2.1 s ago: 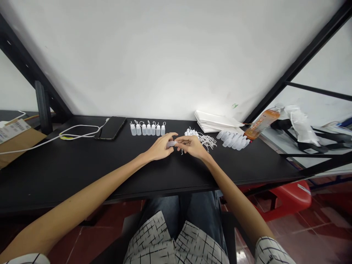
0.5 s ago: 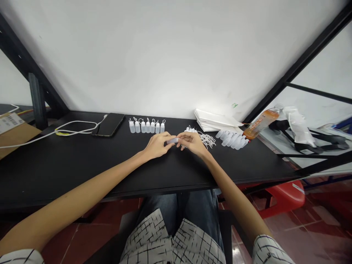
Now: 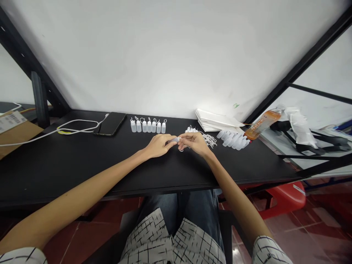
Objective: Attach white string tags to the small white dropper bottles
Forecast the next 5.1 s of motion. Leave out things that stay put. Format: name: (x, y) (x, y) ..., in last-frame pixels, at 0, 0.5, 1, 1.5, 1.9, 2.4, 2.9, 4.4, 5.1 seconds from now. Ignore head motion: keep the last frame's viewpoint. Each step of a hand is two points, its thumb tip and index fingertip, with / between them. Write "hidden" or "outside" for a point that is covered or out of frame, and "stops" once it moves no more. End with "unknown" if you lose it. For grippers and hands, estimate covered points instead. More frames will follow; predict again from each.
left hand: (176, 142)/(176, 144) (176, 138)/(180, 139) (175, 135)/(177, 140) (175, 137)/(176, 142) (174, 136)/(175, 142) (178, 137)/(174, 143) (178, 137)/(173, 143) (180, 135)/(172, 144) (177, 138)/(177, 141)
right hand: (179, 140)/(178, 140) (178, 142)/(177, 143) (177, 144)/(177, 145) (176, 147)/(177, 148) (176, 145)/(176, 146) (179, 140)/(178, 144) (178, 142)/(177, 144) (178, 143)/(176, 142) (177, 142)/(179, 140)

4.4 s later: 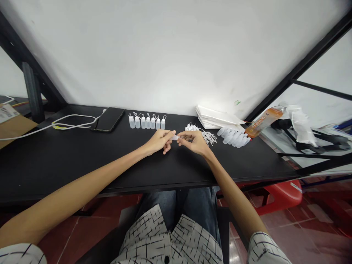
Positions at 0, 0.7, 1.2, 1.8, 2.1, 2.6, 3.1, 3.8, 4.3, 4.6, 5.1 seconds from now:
left hand: (179, 131)/(171, 141) (177, 135)/(176, 138) (175, 134)/(177, 135) (175, 137)/(177, 138) (175, 138)/(177, 138) (176, 138)/(177, 137) (175, 134)/(175, 140) (176, 137)/(177, 139) (175, 139)/(176, 137) stops
right hand: (177, 140)/(175, 139) (176, 139)/(178, 137) (178, 137)/(180, 135) (179, 138)/(182, 136) (180, 137)/(182, 135) (181, 135)/(182, 134) (176, 139)/(176, 136) (177, 139)/(177, 137) (180, 138)/(180, 136) (179, 139)/(180, 136) (178, 136)/(177, 134)

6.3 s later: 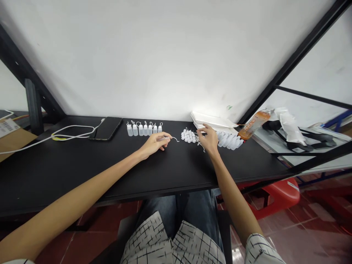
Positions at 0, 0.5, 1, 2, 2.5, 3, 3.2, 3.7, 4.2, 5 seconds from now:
small white dropper bottle: (164, 139) (166, 141) (166, 143) (168, 146) (170, 145) (170, 144) (171, 146) (169, 145) stops
white string tag: (175, 139) (176, 137) (166, 131) hidden hidden hidden hidden hidden hidden hidden
white needle-tip bottle cap: hidden hidden (192, 138) (173, 145) (174, 143) stops
right hand: (199, 132)/(197, 132) (202, 127)/(201, 129) (192, 138)/(190, 139) (174, 147)/(173, 144) (174, 143)/(174, 145) (175, 142)/(176, 146) (175, 141)/(178, 151) (174, 144)/(175, 143) (176, 140)/(178, 148) (175, 140)/(176, 146)

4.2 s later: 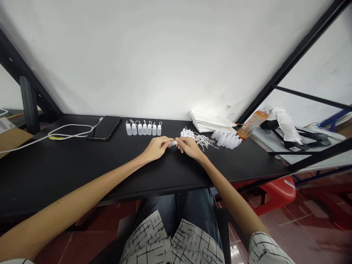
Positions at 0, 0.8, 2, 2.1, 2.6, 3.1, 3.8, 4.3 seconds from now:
left hand: (171, 142)/(176, 143) (171, 140)/(176, 141) (172, 143)/(175, 140) (171, 143)/(175, 139) (172, 143)/(175, 141) (173, 144)/(172, 132) (170, 145)/(172, 141) (171, 146)/(172, 143)
right hand: (175, 139)/(177, 147) (174, 139)/(176, 145) (175, 144)/(175, 143) (174, 143)/(176, 143) (175, 141)/(178, 146) (177, 140)/(175, 139) (181, 136)/(179, 135) (179, 137)/(176, 137)

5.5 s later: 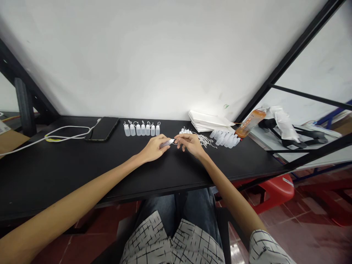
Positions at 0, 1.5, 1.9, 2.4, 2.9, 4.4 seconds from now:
small white dropper bottle: (167, 143) (167, 141) (163, 128) (161, 131) stops
white string tag: (175, 143) (175, 140) (169, 123) (161, 123) stops
white needle-tip bottle cap: (172, 141) (171, 139) (167, 124) (162, 127) stops
left hand: (170, 146)/(173, 145) (172, 143)/(174, 141) (159, 132)/(160, 133) (160, 144)/(158, 146) (160, 144)/(159, 145) (160, 145)/(159, 143)
right hand: (177, 139)/(174, 138) (175, 135)/(174, 135) (169, 119)/(169, 121) (165, 124)/(163, 125) (165, 124)/(163, 123) (214, 130)/(215, 130)

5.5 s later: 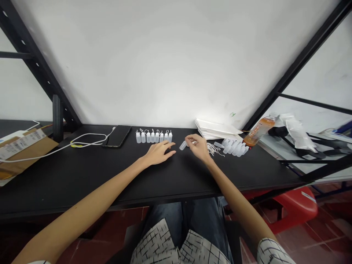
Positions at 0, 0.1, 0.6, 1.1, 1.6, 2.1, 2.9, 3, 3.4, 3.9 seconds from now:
small white dropper bottle: (183, 146) (177, 149) (171, 150) (171, 151) (171, 151) (172, 152) (173, 151) (173, 151) stops
white string tag: hidden hidden hidden hidden hidden (214, 139) (181, 150) (181, 150) (180, 151) (180, 152)
left hand: (175, 151)/(175, 145) (176, 152)/(175, 146) (174, 152)/(174, 150) (175, 153)/(175, 150) (174, 153)/(175, 151) (175, 154)/(175, 151) (175, 153)/(176, 150) (175, 154)/(176, 151) (176, 151)/(178, 151) (179, 149)/(182, 148)
right hand: (186, 139)/(185, 139) (179, 144)/(178, 145) (211, 139)/(208, 136) (212, 142)/(208, 141) (211, 139)/(209, 139) (212, 135)/(210, 135) (180, 148)/(180, 149) (180, 149)/(179, 149) (179, 152)/(176, 149) (180, 152)/(175, 149)

